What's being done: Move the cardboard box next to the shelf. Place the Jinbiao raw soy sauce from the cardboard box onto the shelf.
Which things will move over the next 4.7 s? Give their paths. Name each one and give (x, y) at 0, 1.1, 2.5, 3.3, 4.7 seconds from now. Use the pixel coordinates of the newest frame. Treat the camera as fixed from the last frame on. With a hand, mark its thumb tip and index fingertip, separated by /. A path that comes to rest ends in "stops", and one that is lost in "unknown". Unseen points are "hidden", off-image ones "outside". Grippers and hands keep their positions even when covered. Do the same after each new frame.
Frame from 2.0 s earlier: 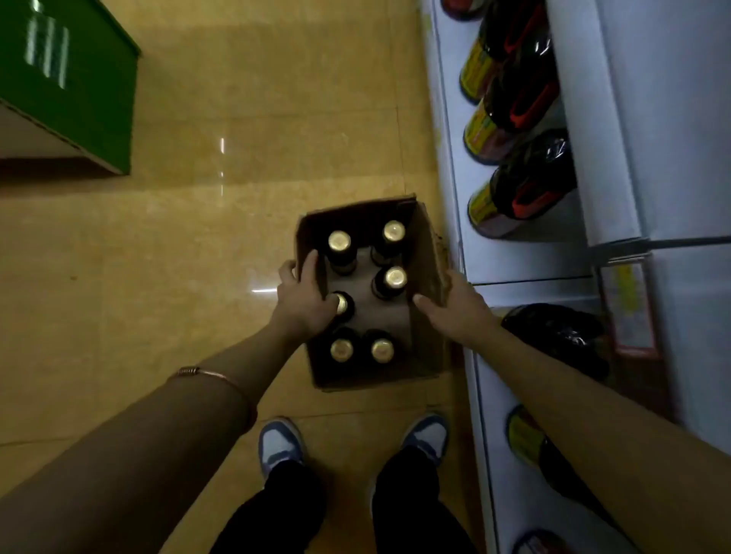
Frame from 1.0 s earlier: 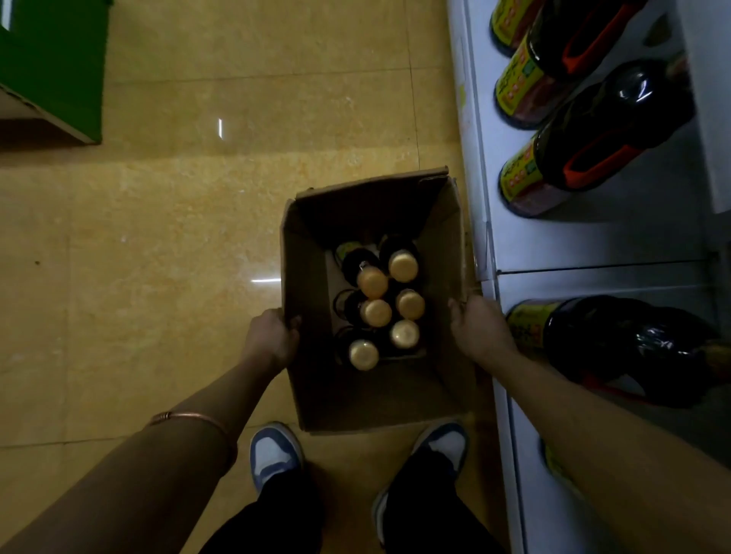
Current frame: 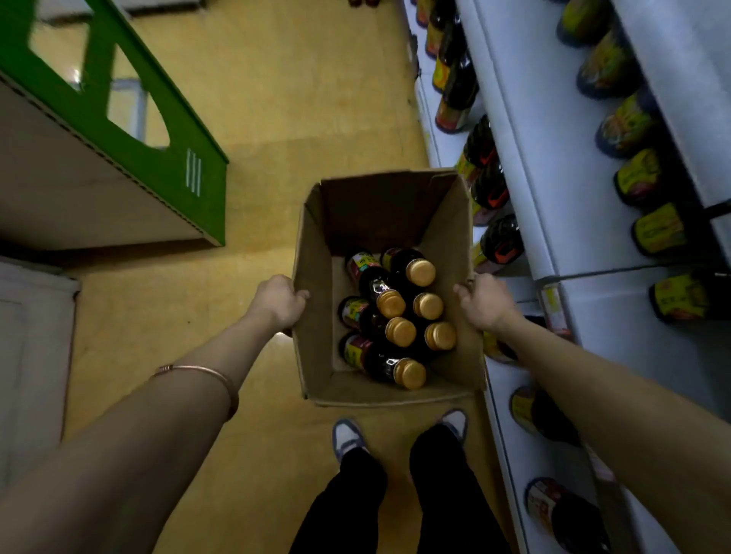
open cardboard box: (388, 290) (369, 20) outside outside (357, 14)
gold-capped soy sauce bottle: (375, 282) outside outside outside outside
gold-capped soy sauce bottle: (371, 320) (351, 21) outside outside (353, 21)
gold-capped soy sauce bottle: (420, 303) (391, 6) outside outside hidden
gold-capped soy sauce bottle: (379, 360) (357, 27) outside outside (360, 18)
gold-capped soy sauce bottle: (429, 336) (398, 1) outside outside hidden
gold-capped soy sauce bottle: (408, 265) outside outside outside outside
left hand: (307, 287)/(297, 303) outside/(286, 13) outside outside (338, 19)/(341, 12)
right hand: (453, 282)/(460, 294) outside/(424, 0) outside outside outside

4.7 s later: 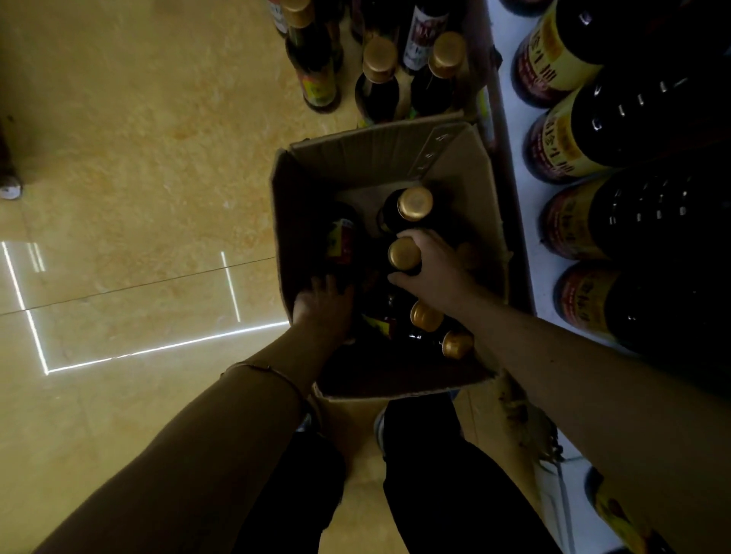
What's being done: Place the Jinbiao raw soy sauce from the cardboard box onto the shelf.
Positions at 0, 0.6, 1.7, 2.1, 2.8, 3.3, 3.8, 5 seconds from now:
left hand: (353, 334)/(353, 275) (352, 301)/(365, 273) unknown

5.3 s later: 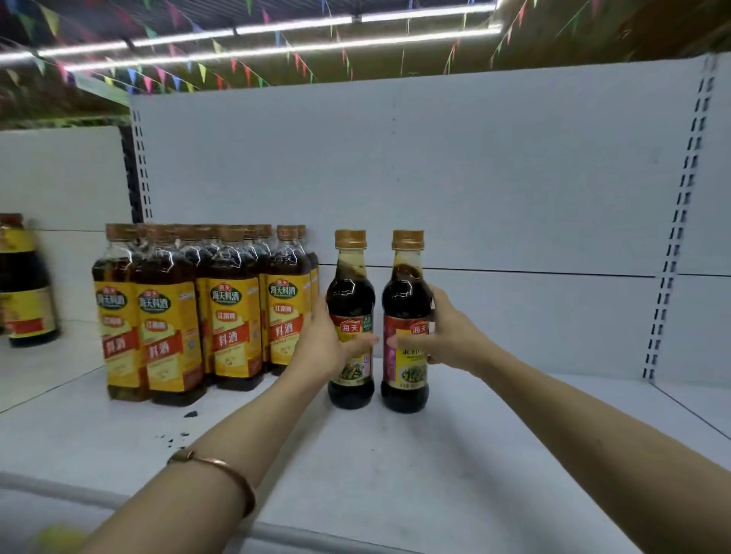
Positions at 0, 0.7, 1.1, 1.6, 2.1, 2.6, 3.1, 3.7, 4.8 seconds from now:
gold-capped soy sauce bottle: (407, 326) (387, 311) (384, 307) stops
gold-capped soy sauce bottle: (351, 323) (343, 309) stops
left hand: (378, 343)/(335, 294) (357, 351)/(334, 333) (354, 346)/(329, 330) (351, 340)/(327, 322) (351, 339)/(327, 323) (341, 352)/(329, 338) (230, 544)/(223, 505) outside outside
right hand: (390, 344)/(411, 289) (377, 349)/(396, 324) (371, 348)/(394, 323) (370, 343)/(392, 320) (371, 344)/(393, 323) (387, 352)/(399, 337) (311, 528)/(303, 436) outside outside

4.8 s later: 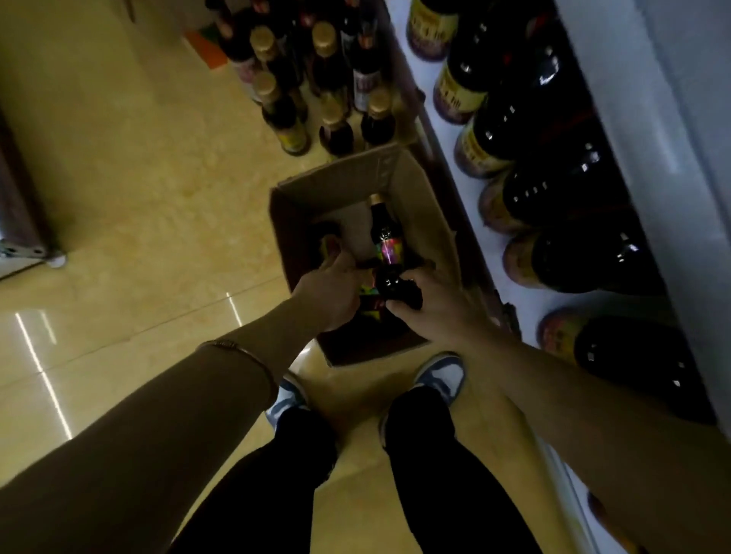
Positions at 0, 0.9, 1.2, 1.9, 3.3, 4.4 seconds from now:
gold-capped soy sauce bottle: (331, 249) (340, 265) (359, 261) (371, 293) hidden hidden
gold-capped soy sauce bottle: (383, 308) (386, 311) (390, 292) (418, 304) hidden hidden
left hand: (358, 291)/(369, 267) (355, 292)/(368, 284) (368, 275)/(375, 249) (374, 311)/(380, 268) unknown
right hand: (385, 299)/(398, 270) (397, 320)/(401, 296) (381, 304)/(386, 280) (393, 317)/(404, 285) unknown

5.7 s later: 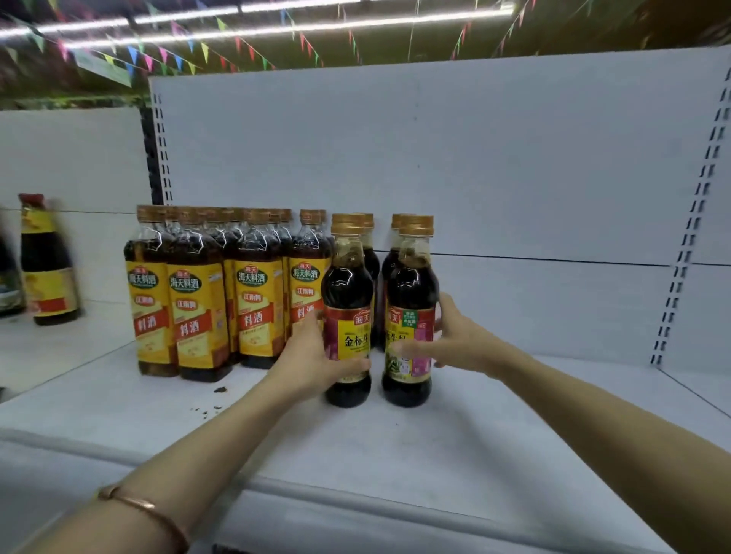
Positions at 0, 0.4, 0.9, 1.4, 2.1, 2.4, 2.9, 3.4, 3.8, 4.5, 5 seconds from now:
gold-capped soy sauce bottle: (347, 314) (353, 304) (357, 297) stops
gold-capped soy sauce bottle: (410, 314) (408, 306) (404, 300) stops
left hand: (372, 360)/(334, 309) (371, 346)/(343, 307) (365, 337)/(350, 314) (365, 335)/(342, 307) (384, 375)/(384, 367) (390, 493)/(403, 491) outside outside outside outside outside
right hand: (390, 345)/(415, 296) (398, 336)/(411, 315) (401, 325)/(409, 301) (402, 325)/(410, 304) (429, 353)/(426, 356) (432, 473)/(427, 458) outside outside outside outside outside

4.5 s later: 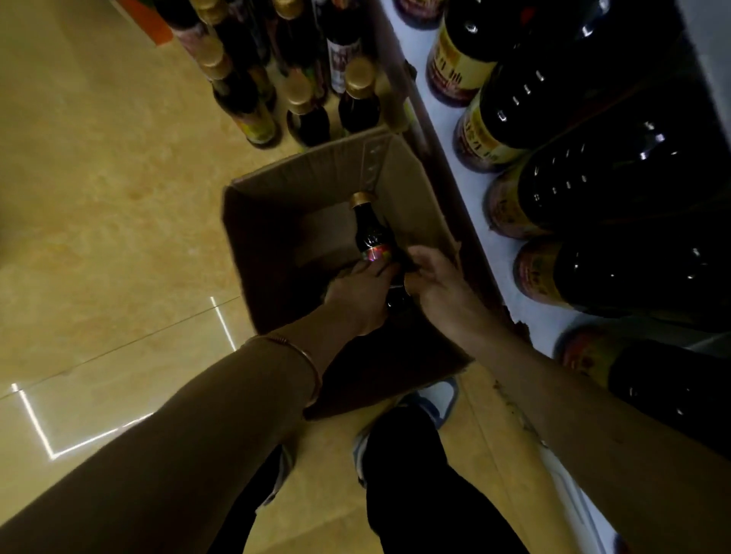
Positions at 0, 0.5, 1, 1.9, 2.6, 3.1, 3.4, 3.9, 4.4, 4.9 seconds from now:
gold-capped soy sauce bottle: (371, 290) (355, 281) (322, 248) (311, 264) hidden hidden hidden hidden hidden hidden
gold-capped soy sauce bottle: (373, 238) (373, 238) (373, 254) (391, 243) hidden hidden hidden hidden hidden hidden
left hand: (390, 302)/(398, 255) (389, 286)/(378, 249) (335, 229)/(320, 209) (338, 260)/(320, 223) unknown
right hand: (406, 278)/(399, 248) (391, 230)/(389, 220) (357, 229)/(380, 214) (366, 281)/(396, 211) unknown

